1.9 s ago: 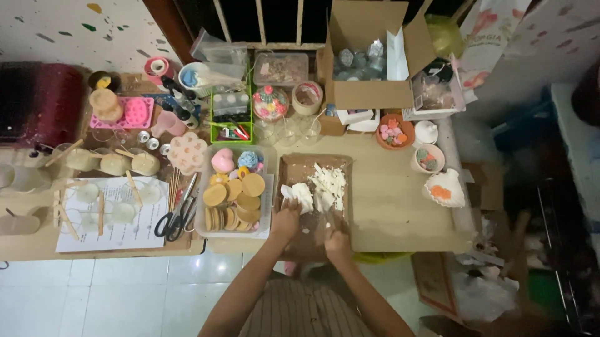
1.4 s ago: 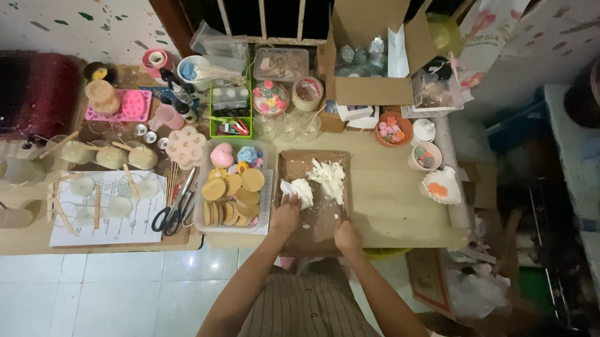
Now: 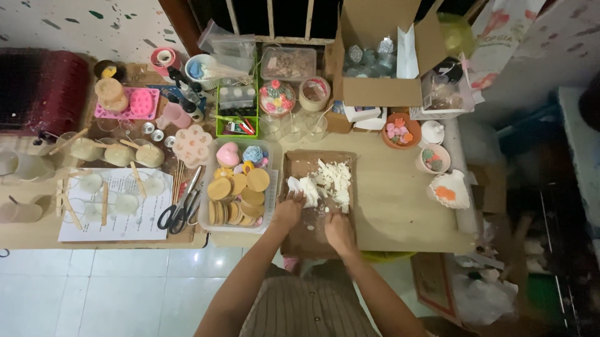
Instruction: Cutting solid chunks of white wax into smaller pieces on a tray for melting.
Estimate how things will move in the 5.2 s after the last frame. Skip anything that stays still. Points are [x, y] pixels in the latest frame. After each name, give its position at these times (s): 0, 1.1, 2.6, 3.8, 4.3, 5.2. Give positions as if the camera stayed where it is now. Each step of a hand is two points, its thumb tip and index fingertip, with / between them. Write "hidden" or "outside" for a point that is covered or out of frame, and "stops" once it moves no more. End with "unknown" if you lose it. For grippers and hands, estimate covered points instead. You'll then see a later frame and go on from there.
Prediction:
small kitchen knife: [326, 199] [316, 196] [334, 177] [321, 185] [315, 196] [309, 193]
right hand: [329, 210]/[331, 222] [321, 212]/[324, 217] [337, 189]/[338, 201] [328, 195]/[330, 207] [323, 210]/[326, 221] [317, 209]/[320, 223]

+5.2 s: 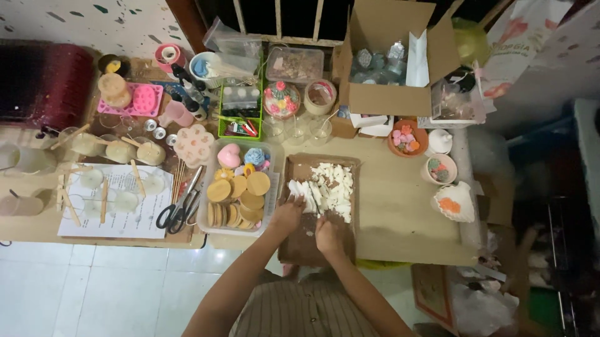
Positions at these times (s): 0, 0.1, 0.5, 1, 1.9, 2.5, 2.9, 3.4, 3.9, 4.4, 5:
small kitchen knife: [313, 198] [313, 198] [313, 197] [318, 202] [336, 190] [354, 202] [346, 197] [336, 201] [332, 202] [325, 212] [316, 214]
right hand: [321, 215]/[323, 230] [320, 216]/[322, 230] [319, 213]/[322, 228] [324, 221]/[326, 230] [343, 211]/[341, 226] [351, 221]/[349, 228] [351, 216]/[350, 226] [341, 225]/[341, 225] [336, 221]/[334, 227] [331, 235]/[332, 239] [316, 240]/[316, 244]

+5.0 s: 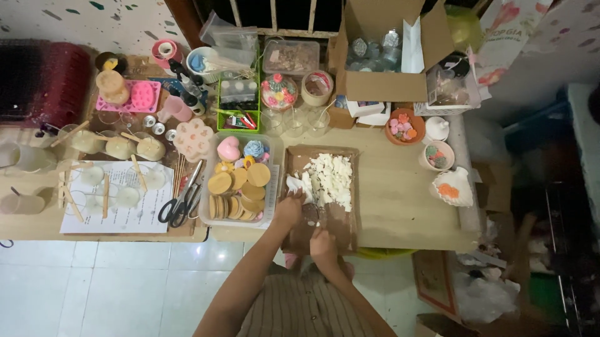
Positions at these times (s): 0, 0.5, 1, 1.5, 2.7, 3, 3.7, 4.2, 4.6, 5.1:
small kitchen knife: [316, 206] [311, 195] [312, 189] [325, 197] [320, 205] [314, 218] [321, 177] [322, 195] [320, 188] [317, 186]
left hand: [300, 213]/[304, 194] [308, 209]/[303, 193] [302, 209]/[302, 192] [301, 205]/[303, 193] [296, 198]/[292, 200] [298, 201]/[294, 197] [297, 205]/[294, 184] [299, 206]/[294, 188] [297, 204]/[296, 187] [293, 205]/[294, 189]
right hand: [318, 231]/[317, 236] [312, 214]/[311, 220] [319, 211]/[319, 221] [333, 213]/[337, 210] [333, 225]/[329, 209] [322, 227]/[321, 227] [329, 195]/[332, 207] [332, 213]/[329, 215] [325, 201]/[328, 210] [325, 203]/[328, 210]

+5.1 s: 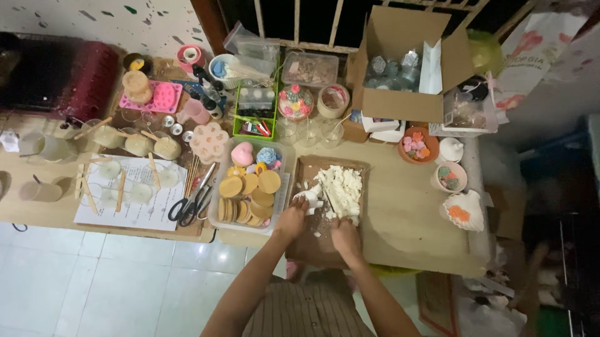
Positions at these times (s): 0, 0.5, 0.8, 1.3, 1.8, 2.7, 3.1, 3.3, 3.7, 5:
small kitchen knife: [328, 199] [325, 201] [326, 201] [323, 202] [325, 200] [326, 206] [323, 207] [322, 206] [326, 204] [317, 209]
crumpled white tissue: [307, 196] [307, 195] [306, 197] [306, 197] [299, 223] [298, 197] stops
left hand: [303, 216]/[306, 201] [305, 218]/[306, 200] [304, 217]/[306, 200] [304, 218]/[306, 202] [292, 210]/[296, 200] [309, 224]/[308, 202] [310, 222]/[307, 200] [308, 218]/[307, 202] stops
right hand: [336, 217]/[338, 224] [330, 216]/[333, 225] [334, 218]/[336, 228] [328, 217]/[330, 227] [335, 219]/[337, 230] [334, 219]/[336, 233] [329, 221]/[335, 235] [328, 221]/[337, 236] [335, 220]/[337, 232] [325, 223]/[331, 236]

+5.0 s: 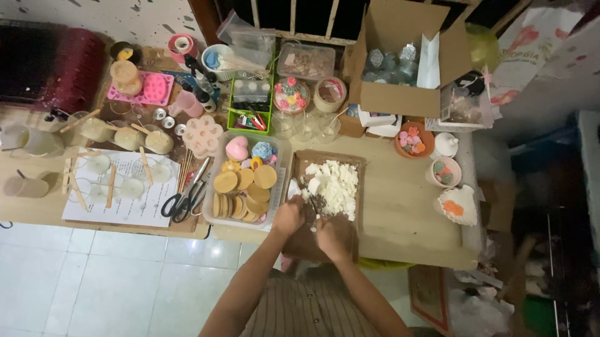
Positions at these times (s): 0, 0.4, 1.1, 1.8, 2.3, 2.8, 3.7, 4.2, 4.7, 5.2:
small kitchen knife: [312, 203] [307, 198] [307, 197] [308, 201] [308, 205] [304, 205] [323, 210] [316, 210] [317, 201] [313, 202]
crumpled white tissue: [294, 188] [293, 188] [294, 187] [293, 187] [293, 188] [291, 188] [290, 193] [304, 196] [292, 205] [299, 201]
left hand: [301, 210]/[302, 200] [300, 209]/[302, 201] [302, 208]/[301, 201] [302, 207]/[301, 201] [302, 208]/[300, 200] [299, 208]/[299, 199] [283, 202]/[286, 194] [302, 207]/[296, 192] [282, 203]/[286, 197] [295, 205]/[295, 188]
right hand: [320, 217]/[326, 230] [316, 220]/[319, 230] [315, 220]/[316, 227] [315, 225]/[320, 235] [318, 227]/[321, 240] [310, 218]/[311, 225] [330, 226]/[332, 231] [320, 223]/[322, 238] [325, 224]/[326, 239] [320, 222]/[321, 230]

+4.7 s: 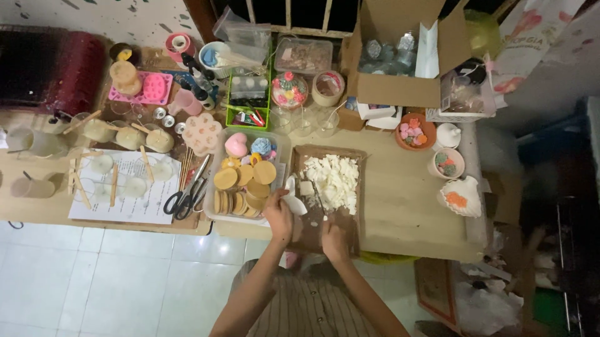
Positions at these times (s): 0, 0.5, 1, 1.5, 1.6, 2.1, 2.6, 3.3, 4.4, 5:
small kitchen knife: [318, 196] [313, 196] [310, 197] [312, 200] [312, 200] [309, 200] [306, 202] [326, 213] [307, 202] [311, 195]
crumpled white tissue: [292, 200] [299, 196] [301, 194] [297, 202] [291, 200] [269, 200] [270, 203] [254, 207] [246, 216] [241, 215]
left hand: [282, 199]/[285, 192] [295, 200]/[295, 183] [298, 202]/[296, 191] [297, 208]/[289, 196] [291, 206]/[281, 194] [265, 202]/[261, 196] [264, 206]/[261, 199] [250, 211]/[246, 206] [240, 218]/[238, 213] [237, 216]/[235, 211]
right hand: [326, 218]/[327, 233] [322, 217]/[322, 225] [319, 219]/[318, 231] [321, 220]/[323, 233] [319, 220]/[322, 236] [318, 220]/[321, 234] [313, 216]/[318, 231] [336, 228]/[343, 241] [312, 216]/[315, 228] [320, 204]/[327, 216]

